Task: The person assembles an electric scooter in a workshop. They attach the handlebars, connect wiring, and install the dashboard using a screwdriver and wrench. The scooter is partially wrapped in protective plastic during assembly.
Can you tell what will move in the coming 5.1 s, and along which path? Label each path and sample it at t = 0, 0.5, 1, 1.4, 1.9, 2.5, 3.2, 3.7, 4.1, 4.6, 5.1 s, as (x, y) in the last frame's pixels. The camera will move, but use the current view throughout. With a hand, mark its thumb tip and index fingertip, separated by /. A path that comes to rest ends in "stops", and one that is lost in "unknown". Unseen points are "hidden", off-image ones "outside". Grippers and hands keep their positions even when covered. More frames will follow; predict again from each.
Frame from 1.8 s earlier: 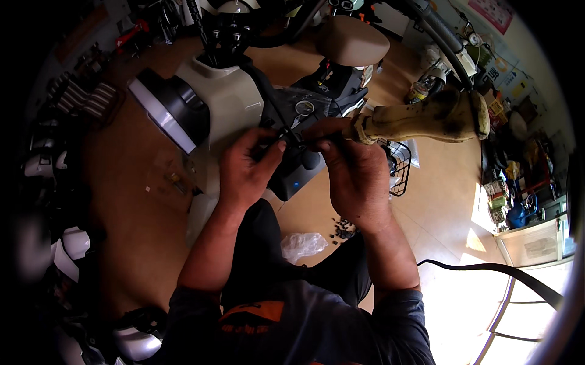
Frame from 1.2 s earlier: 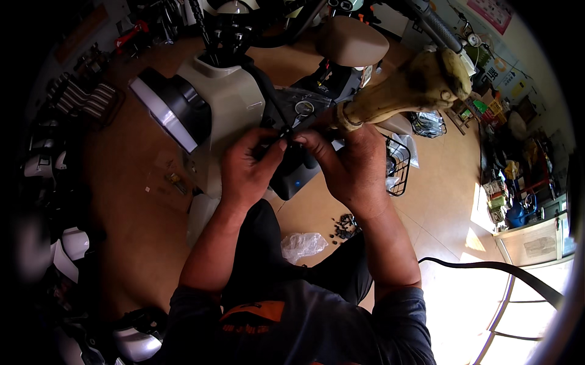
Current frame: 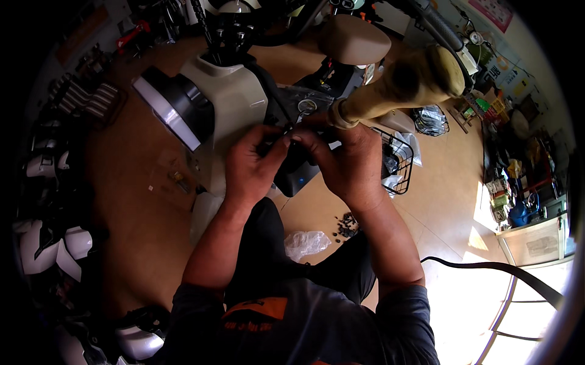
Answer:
yellow-handled screwdriver: (367, 102) (386, 106) (386, 142) (383, 99) (375, 92) (438, 91) (429, 119) (424, 121) (425, 124) (379, 97) (418, 108)
left hand: (286, 139)/(283, 134) (287, 140)/(283, 135) (286, 140)/(283, 133) (285, 139)/(283, 133) (283, 140)/(296, 136) (289, 145)/(292, 128) stops
right hand: (311, 135)/(306, 122) (314, 132)/(308, 121) (307, 139)/(300, 134) (309, 124)/(303, 120) (359, 121)/(363, 83) (506, 99)/(429, 28) (526, 163)/(426, 83) (526, 153)/(415, 81) (524, 161)/(420, 86) (506, 139)/(401, 32) (524, 148)/(433, 58)

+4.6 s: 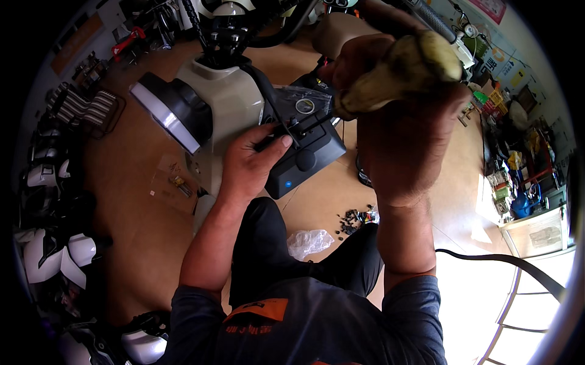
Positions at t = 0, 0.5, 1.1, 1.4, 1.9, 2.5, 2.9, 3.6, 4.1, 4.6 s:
yellow-handled screwdriver: (370, 91) (407, 99) (340, 114) (346, 116) (351, 123) (320, 147) (397, 111) (351, 116) (317, 119) (408, 153)
black dashboard display with bracket: (303, 154) (303, 152) (305, 153) (302, 154) (303, 154) (303, 153) (302, 153) (302, 150) (301, 153) (290, 143)
left hand: (289, 139)/(291, 131) (289, 137)/(290, 128) (290, 139)/(291, 128) (288, 139)/(288, 128) (289, 139)/(288, 129) (278, 136)/(284, 130) (278, 136)/(283, 131) (282, 135)/(284, 126) (279, 138)/(283, 130) (239, 133)/(266, 121)
right hand: (500, 126)/(389, 26) (518, 133)/(419, 48) (482, 80)/(421, 59) (475, 67)/(427, 54) (475, 81)/(418, 70) (508, 146)/(413, 125) (495, 83)/(397, 35) (442, 83)/(424, 40) (450, 46)/(372, 5) (379, 149)/(392, 115)

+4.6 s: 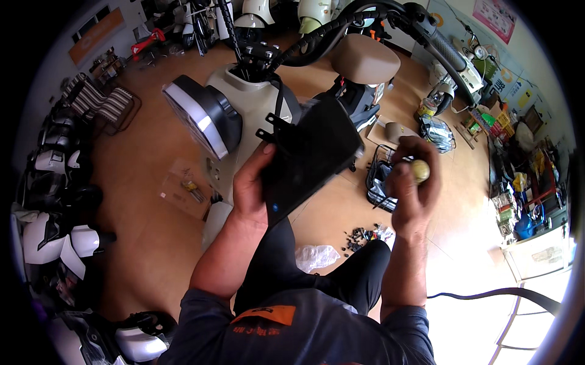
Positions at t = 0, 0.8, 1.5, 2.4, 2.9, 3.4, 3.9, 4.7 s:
yellow-handled screwdriver: (417, 171) (299, 93) (266, 73) (289, 74) (301, 55) (300, 83) (303, 90) (296, 85)
black dashboard display with bracket: (311, 157) (195, 83) (190, 54) (230, 33) (227, 30) (234, 56) (244, 59) (232, 49)
left hand: (264, 144)/(290, 135) (196, 90)/(241, 72) (207, 53)/(227, 51) (232, 55)/(266, 40) (200, 99)/(227, 90) (223, 70)/(225, 64) (239, 71)/(235, 71) (222, 62)/(226, 67)
right hand: (391, 166)/(404, 136) (277, 99)/(279, 72) (263, 83)/(269, 78) (251, 82)/(273, 34) (269, 54)/(277, 27) (284, 74)/(280, 50) (288, 86)/(288, 56) (269, 87)/(279, 73)

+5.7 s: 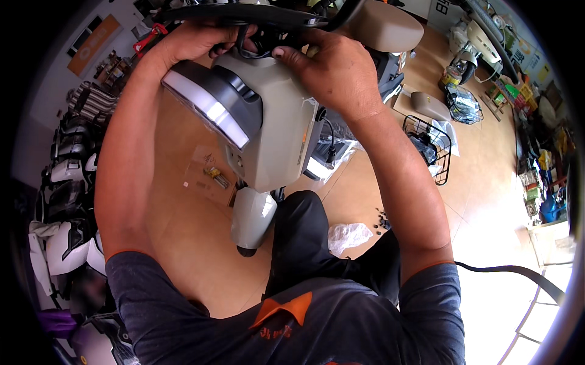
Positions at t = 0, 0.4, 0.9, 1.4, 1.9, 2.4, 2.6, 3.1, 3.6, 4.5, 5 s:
yellow-handled screwdriver: (311, 50) (314, 49) (318, 48) (316, 56) (299, 75) (325, 66) (345, 48) (343, 38) (338, 39) hidden hidden
black dashboard display with bracket: (245, 15) (245, 9) (250, 13) (253, 16) (254, 17) (260, 17) (262, 13) (268, 12) (259, 13) hidden hidden
left hand: (242, 33)/(250, 35) (243, 30)/(249, 36) (240, 32)/(246, 36) (240, 34)/(243, 37) (228, 51)/(228, 50) (245, 41)/(255, 36) (245, 40)/(257, 33) (241, 36)/(243, 41) (233, 22)/(225, 7) (217, 42)/(221, 25) (230, 134)/(231, 119)
right hand: (277, 54)/(299, 48) (283, 48)/(292, 47) (285, 53)/(300, 47) (293, 61)/(297, 49) (282, 73)/(279, 53) (295, 63)/(304, 45) (301, 41)/(335, 17) (305, 31)/(322, 5) (309, 36)/(322, 7) (417, 137)/(417, 133) (375, 223)/(375, 222)

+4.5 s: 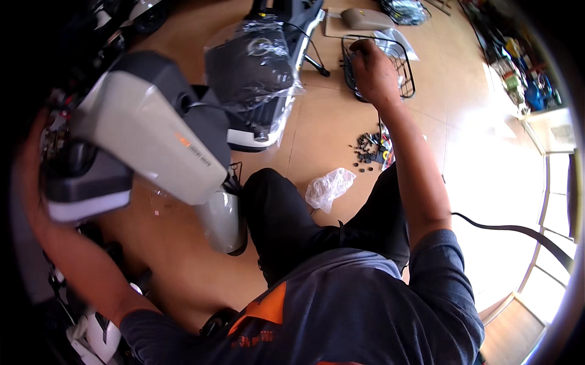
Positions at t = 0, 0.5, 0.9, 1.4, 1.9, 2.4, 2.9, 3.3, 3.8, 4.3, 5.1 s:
yellow-handled screwdriver: hidden hidden (368, 168) (355, 163) (315, 89) hidden hidden hidden hidden hidden hidden
left hand: (67, 103)/(62, 85) (141, 163)/(136, 148) (175, 182)/(170, 168) (167, 168)/(162, 154) (54, 116)/(47, 100) unknown
right hand: (358, 55)/(356, 50) (355, 161)/(355, 160) (347, 149)/(347, 144) (337, 143)/(337, 140) (297, 90)/(297, 81) (114, 64)/(89, 66) (103, 62)/(89, 58) (101, 61)/(89, 57) (105, 61)/(89, 59) (113, 61)/(96, 57) (107, 66)/(86, 70)

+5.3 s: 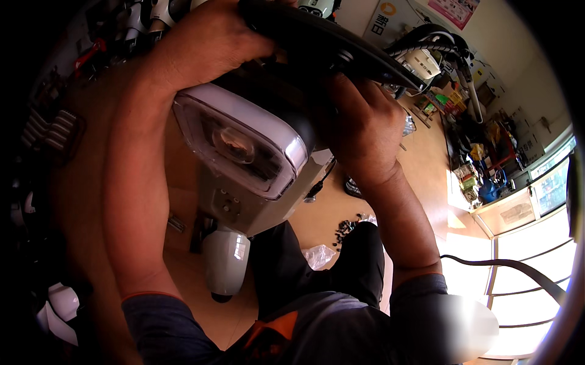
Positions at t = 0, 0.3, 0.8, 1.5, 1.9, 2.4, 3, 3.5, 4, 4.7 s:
yellow-handled screwdriver: hidden hidden hidden hidden hidden hidden (380, 149) (373, 146) (362, 148) (360, 150)
black dashboard display with bracket: (333, 43) (335, 39) (342, 39) (327, 45) (327, 47) (296, 58) (252, 50) (227, 57) (208, 59) (208, 58)
left hand: (284, 46)/(287, 21) (288, 43)/(299, 18) (288, 42)/(299, 21) (283, 44)/(295, 26) (278, 44)/(292, 27) (266, 45)/(279, 24) (244, 46)/(249, 22) (217, 48)/(226, 21) (203, 49)/(209, 28) (202, 52)/(210, 29)
right hand: (319, 92)/(320, 79) (320, 85)/(325, 69) (330, 82)/(330, 70) (325, 87)/(328, 75) (325, 94)/(325, 80) (318, 113)/(313, 94) (320, 121)/(317, 96) (317, 117)/(317, 100) (311, 120)/(308, 96) (310, 122)/(307, 98)

